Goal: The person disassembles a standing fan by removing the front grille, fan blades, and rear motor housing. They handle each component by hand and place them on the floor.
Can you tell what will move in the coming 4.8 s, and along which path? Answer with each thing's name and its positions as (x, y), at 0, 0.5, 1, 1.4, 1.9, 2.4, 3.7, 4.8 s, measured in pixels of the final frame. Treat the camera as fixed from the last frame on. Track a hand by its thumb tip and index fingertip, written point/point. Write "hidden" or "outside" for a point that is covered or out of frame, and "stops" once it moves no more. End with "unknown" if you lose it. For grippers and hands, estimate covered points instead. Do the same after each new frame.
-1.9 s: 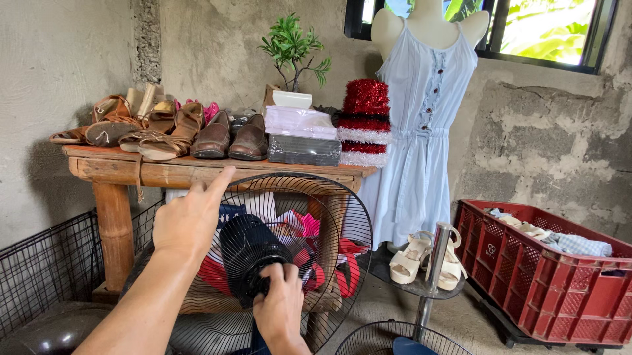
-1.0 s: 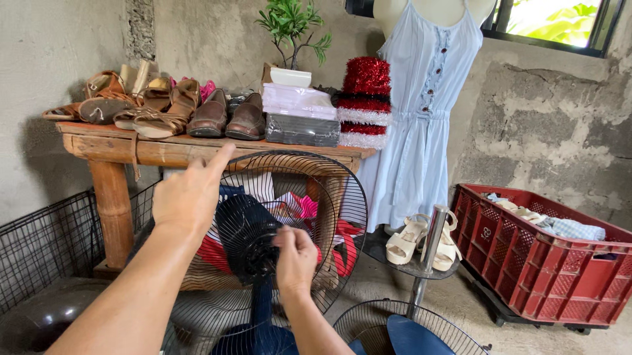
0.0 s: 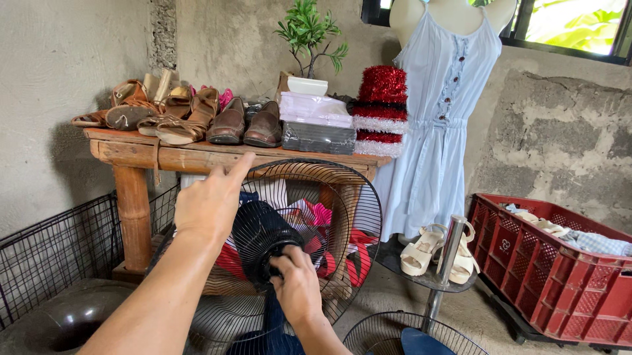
right hand: (275, 279)/(275, 261) (288, 254)/(292, 271) (275, 280)/(288, 252) (300, 252)/(298, 270) (273, 271)/(288, 254) (271, 272)/(300, 254) (303, 253)/(285, 279) (270, 285)/(284, 252)

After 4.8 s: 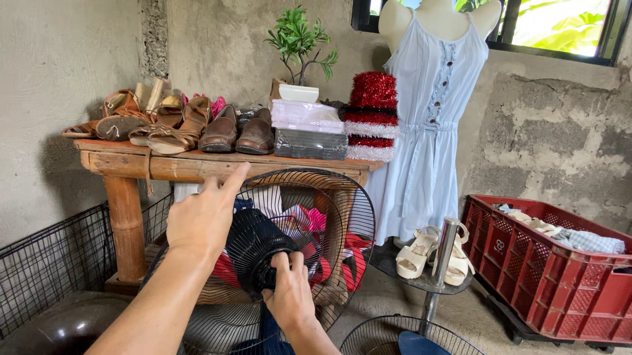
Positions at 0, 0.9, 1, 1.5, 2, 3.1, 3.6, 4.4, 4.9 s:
right hand: (263, 292)/(278, 258) (266, 272)/(288, 267) (277, 261)/(285, 273) (261, 283)/(286, 262) (279, 256)/(290, 271) (274, 263)/(287, 282) (282, 270)/(294, 273) (278, 253)/(285, 269) (291, 255)/(285, 272)

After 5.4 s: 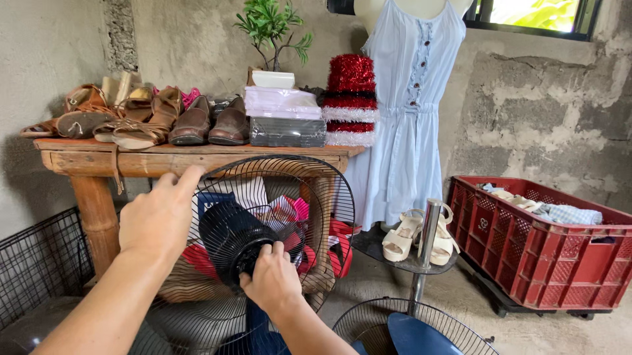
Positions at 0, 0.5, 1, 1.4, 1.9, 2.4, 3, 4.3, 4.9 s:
standing fan with black rear wire grille: (235, 239) (233, 243) (234, 241) (233, 240) (238, 236) (241, 240) (243, 243) (244, 248) (255, 244)
left hand: (178, 199)/(195, 171) (197, 204)/(198, 182) (181, 200)/(197, 181) (180, 202)/(196, 181) (177, 199)/(196, 178) (181, 201)/(200, 180) (182, 202)/(199, 182) (211, 191)/(217, 161) (226, 214)/(247, 158)
right hand: (248, 277)/(271, 256) (249, 279)/(271, 252) (247, 272)/(272, 254) (251, 266)/(274, 256) (260, 256)/(282, 256) (265, 253)/(273, 263) (290, 261)/(290, 287) (258, 285)/(265, 301) (264, 273)/(264, 280)

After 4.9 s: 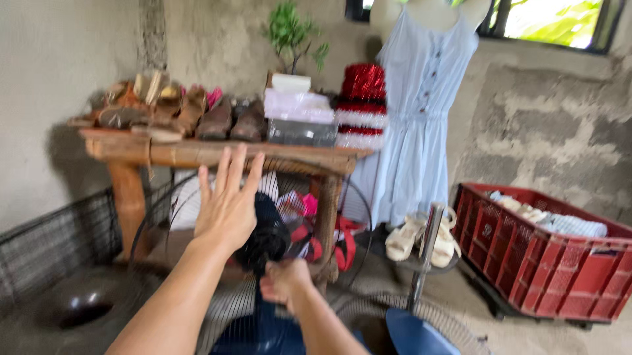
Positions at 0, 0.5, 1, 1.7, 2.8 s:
standing fan with black rear wire grille: (261, 235) (257, 238) (264, 232) (277, 237) (259, 241)
blue three-blade fan propeller: (413, 337) (413, 337) (413, 337) outside (439, 291)
left hand: (239, 203)/(261, 155) (278, 288)/(277, 270) (295, 288)/(288, 259) (304, 293)/(298, 256) (261, 298)/(235, 245)
right hand: (267, 264)/(266, 270) (286, 284)/(280, 281) (352, 334)/(354, 327) outside outside/(411, 345)

